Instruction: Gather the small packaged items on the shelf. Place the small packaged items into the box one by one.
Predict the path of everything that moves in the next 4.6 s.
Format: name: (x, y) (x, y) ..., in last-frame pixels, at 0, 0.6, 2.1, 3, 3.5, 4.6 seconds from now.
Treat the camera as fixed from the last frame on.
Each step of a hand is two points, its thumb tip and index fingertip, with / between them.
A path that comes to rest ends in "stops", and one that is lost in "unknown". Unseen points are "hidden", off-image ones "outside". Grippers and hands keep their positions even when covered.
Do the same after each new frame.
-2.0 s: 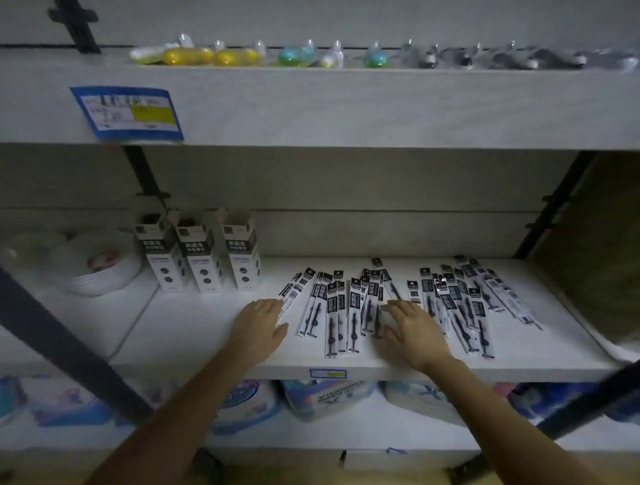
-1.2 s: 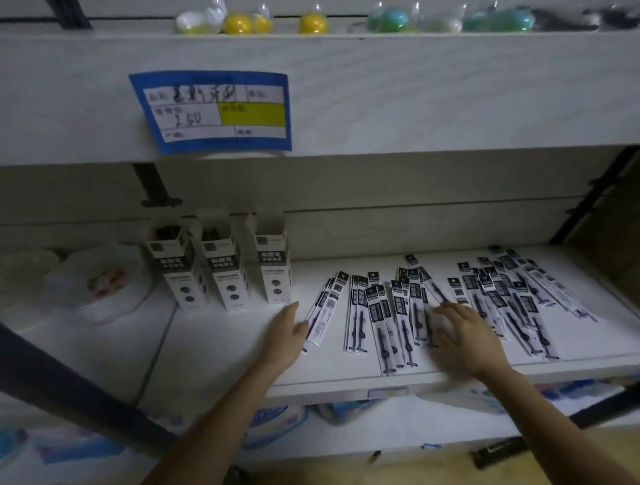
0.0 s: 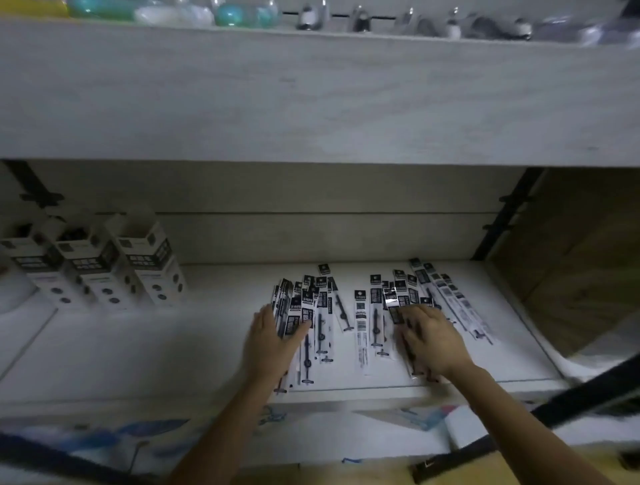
bunch of pen refill packets: (360, 318) (380, 320) (319, 321) (313, 328) (312, 320) (311, 323)
left hand: (308, 319)/(266, 298) (354, 322)/(311, 297) (304, 316)/(290, 295) (299, 313)/(282, 291) (301, 302)/(290, 282) (50, 333)/(59, 327)
right hand: (402, 324)/(400, 305) (434, 313)/(453, 289) (328, 316)/(337, 297) (327, 310)/(337, 292) (317, 301)/(325, 285) (145, 321)/(150, 310)

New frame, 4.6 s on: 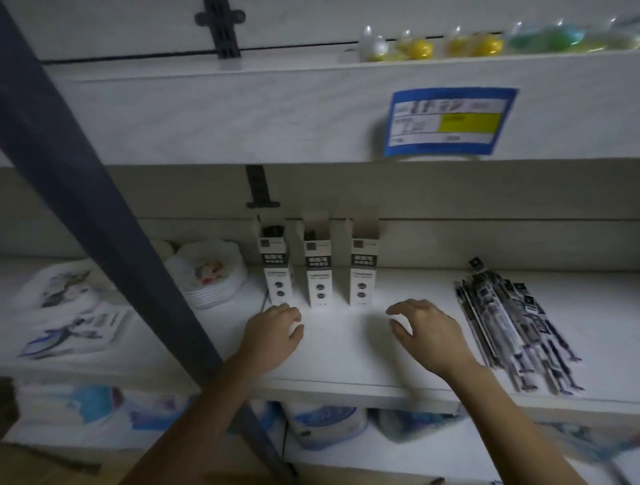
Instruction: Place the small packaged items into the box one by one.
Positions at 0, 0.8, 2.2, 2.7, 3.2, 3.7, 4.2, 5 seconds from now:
open white and black carton: (276, 267) (276, 254) (447, 309) (493, 310) (502, 301) (525, 289) (533, 290) (514, 285)
pen refill packet: hidden hidden hidden (574, 328) (553, 317) outside outside hidden
left hand: (302, 319)/(300, 315) (297, 278)/(254, 255) (460, 333)/(430, 300) (504, 337)/(480, 306) (511, 327)/(491, 297) (533, 313)/(505, 281) (543, 309)/(517, 277) (522, 305)/(493, 277)
right hand: (391, 314)/(384, 304) (364, 315)/(359, 304) (549, 333)/(535, 328) (577, 334)/(571, 338) (538, 327)/(549, 336) outside outside (618, 265)/(603, 262)

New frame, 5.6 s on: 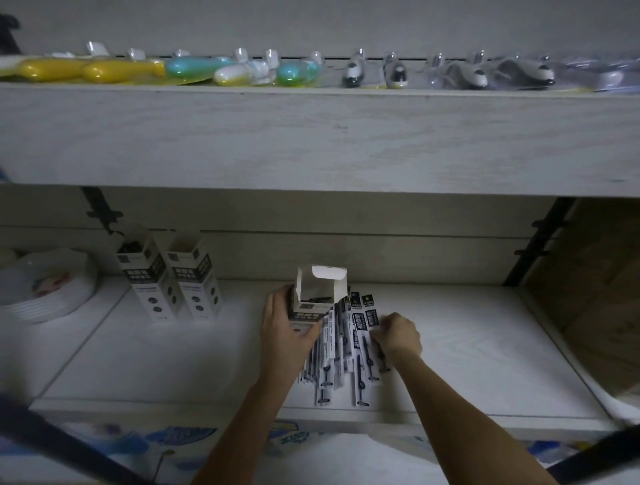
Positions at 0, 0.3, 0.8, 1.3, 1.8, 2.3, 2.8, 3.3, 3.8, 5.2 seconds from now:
open white and black carton: (315, 302) (321, 302) (331, 301) (335, 294) (330, 296) (313, 301) (316, 301) (327, 300) stops
pen refill packet: (377, 333) (390, 338) (417, 272) (359, 280) hidden hidden hidden hidden hidden hidden
pen refill packet: hidden (367, 341) (367, 341) (367, 341) (367, 341) (365, 337) (379, 337) (406, 288) (351, 280) (326, 292)
left hand: (321, 320)/(298, 293) (326, 318)/(304, 291) (341, 312)/(317, 285) (342, 310)/(322, 283) (334, 311)/(312, 286) (321, 318)/(295, 291) (323, 318)/(299, 290) (335, 316)/(309, 285) (336, 316)/(315, 289) (338, 314)/(313, 288)
right hand: (375, 330)/(382, 326) (385, 336)/(390, 328) (385, 278)/(386, 270) (346, 285)/(348, 280) (373, 272)/(361, 265) (358, 317)/(369, 316) (371, 318)/(376, 331) (413, 283)/(414, 277) (372, 267)/(369, 261) (344, 292)/(339, 284)

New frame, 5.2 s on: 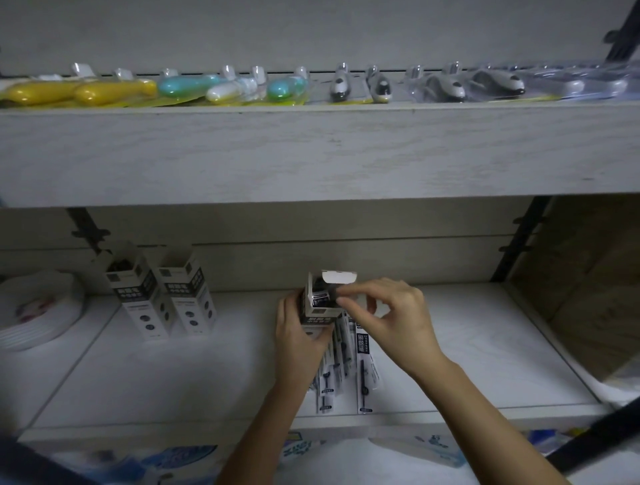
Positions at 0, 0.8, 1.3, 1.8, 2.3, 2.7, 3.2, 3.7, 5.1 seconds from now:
open white and black carton: (322, 308) (306, 313) (290, 319) (306, 313) (320, 309) (319, 307) (320, 305) (318, 302) (282, 315)
pen refill packet: (364, 368) (364, 368) (377, 361) (431, 305) hidden (344, 297) (328, 291) (325, 281) hidden
pen refill packet: hidden hidden hidden (371, 357) (371, 357) (371, 357) (371, 357) (371, 357) (363, 345)
left hand: (334, 320)/(309, 295) (322, 326)/(295, 298) (304, 336)/(275, 308) (318, 330)/(291, 303) (333, 324)/(306, 296) (332, 321)/(308, 294) (332, 317)/(311, 291) (330, 312)/(309, 287) (296, 332)/(271, 309)
right hand: (341, 297)/(335, 290) (376, 325)/(372, 328) (359, 336)/(367, 340) (402, 292)/(398, 290) (374, 274)/(370, 266) (334, 295)/(327, 289) (325, 296)/(320, 291) (326, 290)/(324, 286) (354, 318)/(358, 322)

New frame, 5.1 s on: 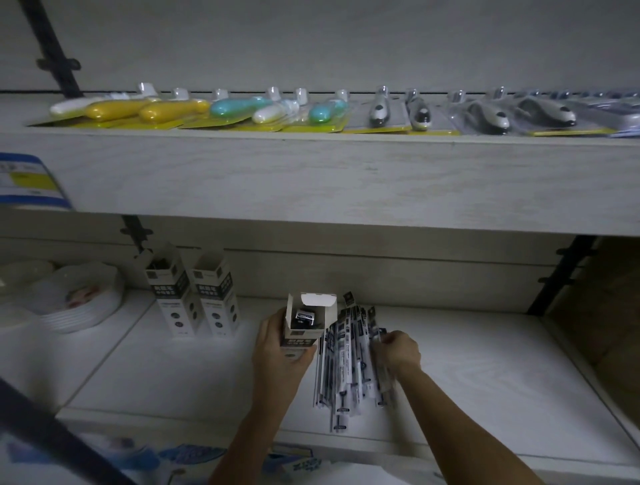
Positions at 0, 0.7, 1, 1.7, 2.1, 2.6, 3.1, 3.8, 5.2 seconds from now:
open white and black carton: (304, 327) (336, 319) (346, 320) (348, 319) (348, 320) (348, 321) (342, 317) (316, 320) (343, 319)
pen refill packet: (383, 366) (448, 293) (422, 295) (379, 299) (362, 301) (357, 302) (347, 309) hidden hidden
pen refill packet: hidden (413, 401) (413, 401) (413, 401) (413, 401) (413, 401) (413, 401) (388, 375) (412, 301)
left hand: (316, 346)/(294, 320) (348, 339)/(325, 310) (356, 339)/(335, 313) (361, 336)/(340, 308) (363, 336)/(344, 304) (364, 340)/(340, 307) (354, 338)/(333, 306) (328, 340)/(305, 311) (355, 336)/(334, 308)
right hand: (376, 337)/(379, 342) (406, 299)/(402, 289) (398, 298)/(394, 287) (370, 303)/(389, 329) (362, 309)/(359, 309) (367, 297)/(363, 295) (363, 299)/(358, 298) (375, 360)/(387, 354) (389, 297)/(378, 293)

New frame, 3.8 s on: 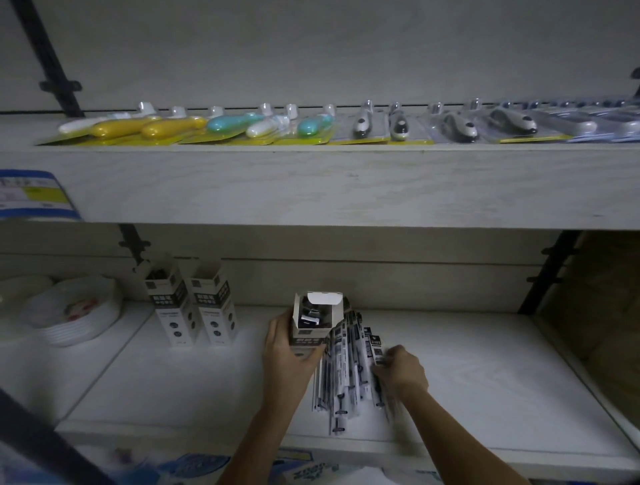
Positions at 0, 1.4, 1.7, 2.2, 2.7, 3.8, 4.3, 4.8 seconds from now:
open white and black carton: (312, 324) (338, 322) (338, 319) (333, 321) (334, 322) (314, 325) (323, 323) (325, 324)
pen refill packet: (384, 375) (392, 291) (369, 290) (345, 296) (338, 303) hidden hidden hidden
pen refill packet: (374, 370) (374, 370) (374, 370) (374, 370) (374, 370) (404, 363) (400, 281) (366, 293)
left hand: (325, 343)/(301, 316) (350, 338)/(329, 312) (349, 334)/(329, 304) (345, 335)/(327, 310) (345, 336)/(326, 313) (323, 344)/(304, 321) (332, 342)/(313, 318) (337, 339)/(316, 310)
right hand: (371, 363)/(384, 356) (379, 295)/(369, 293) (354, 297)/(352, 306) (332, 303)/(335, 300) (340, 304)/(335, 306) (392, 350)/(396, 349) (402, 288)/(389, 283) (359, 297)/(347, 298)

